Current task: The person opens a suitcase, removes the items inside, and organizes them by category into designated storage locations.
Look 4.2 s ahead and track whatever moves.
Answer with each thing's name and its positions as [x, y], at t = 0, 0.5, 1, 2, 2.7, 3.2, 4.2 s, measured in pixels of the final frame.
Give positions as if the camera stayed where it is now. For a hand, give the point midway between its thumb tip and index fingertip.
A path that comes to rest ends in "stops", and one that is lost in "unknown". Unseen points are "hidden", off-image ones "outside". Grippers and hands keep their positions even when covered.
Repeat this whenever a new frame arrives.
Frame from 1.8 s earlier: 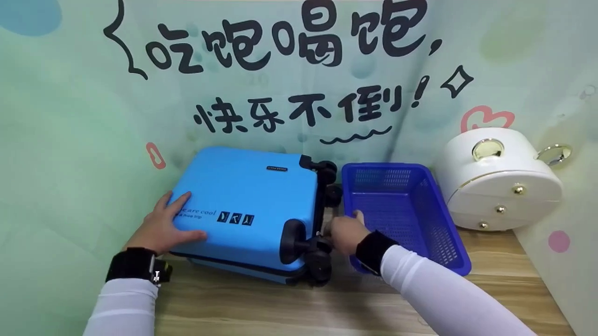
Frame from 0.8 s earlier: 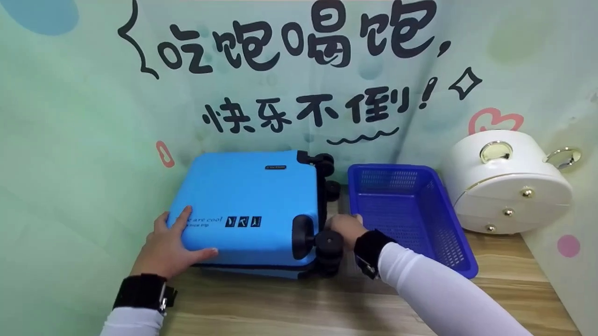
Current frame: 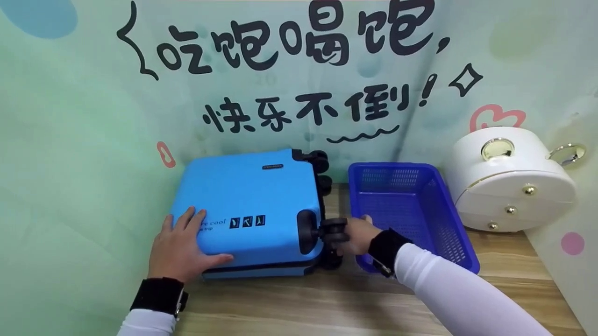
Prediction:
light blue wheeled suitcase: [249, 209] [252, 208] [254, 212] [254, 211] [246, 227] [247, 231] [253, 235]
left hand: [216, 226] [223, 225] [226, 230] [202, 211] [215, 239] [224, 253] [238, 273]
right hand: [331, 239] [338, 241] [339, 248] [332, 250] [336, 230] [335, 226] unknown

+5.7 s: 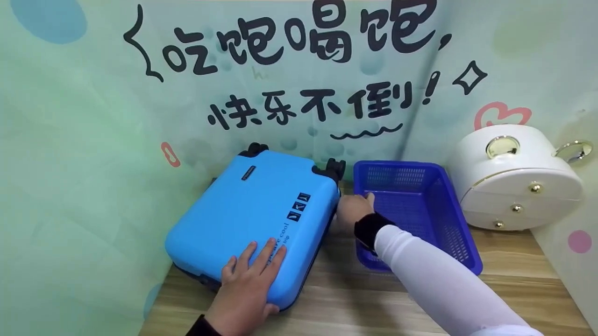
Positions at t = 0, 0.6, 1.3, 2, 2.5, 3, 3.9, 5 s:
light blue wheeled suitcase: [256, 226] [262, 221] [260, 220] [261, 220] [260, 219] [261, 217] [250, 216] [252, 185]
left hand: [283, 271] [297, 263] [293, 259] unknown
right hand: [337, 208] [345, 200] [346, 202] [347, 201] [343, 205] [348, 182] [328, 178] [321, 214]

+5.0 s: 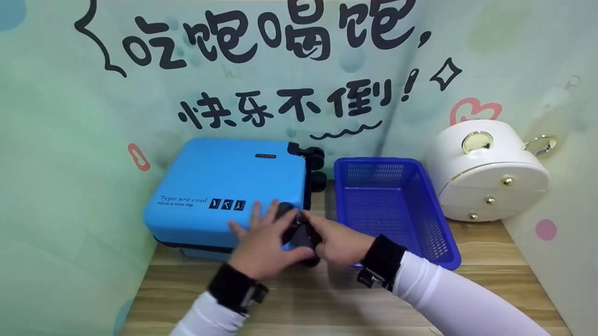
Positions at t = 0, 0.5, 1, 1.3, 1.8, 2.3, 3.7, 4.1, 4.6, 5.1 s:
light blue wheeled suitcase: [231, 196] [231, 197] [232, 205] [232, 205] [232, 206] [235, 206] [252, 207] [250, 206] stops
left hand: [297, 219] [307, 235] [269, 281] [271, 272] [269, 243] [260, 250] [232, 228] [302, 238] [301, 253] [298, 231]
right hand: [307, 221] [357, 182] [369, 180] [358, 180] [357, 184] [326, 196] [306, 262] [374, 210] [388, 214] unknown

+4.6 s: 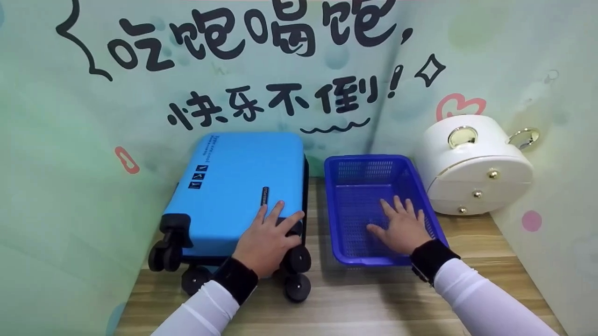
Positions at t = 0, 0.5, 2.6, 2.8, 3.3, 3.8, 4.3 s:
light blue wheeled suitcase: [239, 200] [237, 196] hidden [190, 196] stops
left hand: [288, 244] [283, 222] unknown

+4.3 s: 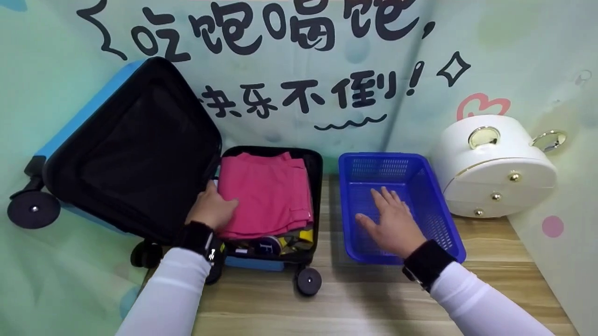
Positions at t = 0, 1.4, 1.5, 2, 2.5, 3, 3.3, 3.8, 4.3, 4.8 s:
folded pink shorts: [264, 195] [265, 193] [264, 193] [264, 193] [265, 189] [312, 160] [375, 168] [390, 202] [377, 207] [378, 211]
left hand: [221, 181] [230, 194] [231, 195] [229, 191] [231, 182] [280, 161] [338, 169] [358, 193] [349, 194] [339, 188]
right hand: [362, 195] [291, 195] [292, 193] [292, 195] [293, 182] [345, 161] [403, 173] [415, 203] [402, 205] [407, 204]

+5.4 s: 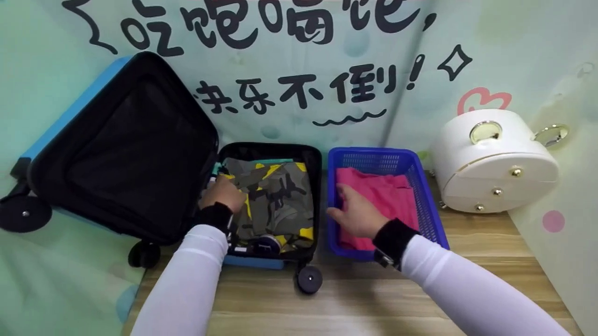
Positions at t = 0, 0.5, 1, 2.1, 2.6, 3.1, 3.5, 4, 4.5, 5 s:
grey and yellow camouflage shorts: [269, 203] [257, 201] [255, 199] [259, 197] [259, 191] [297, 161] [353, 162] [390, 180] [400, 191] [397, 201]
left hand: [233, 177] [220, 196] [219, 198] [226, 192] [227, 183] [260, 158] [309, 157] [343, 172] [354, 186] [354, 193]
right hand: [333, 190] [294, 195] [293, 195] [284, 195] [285, 187] [324, 161] [371, 161] [403, 177] [414, 190] [420, 190]

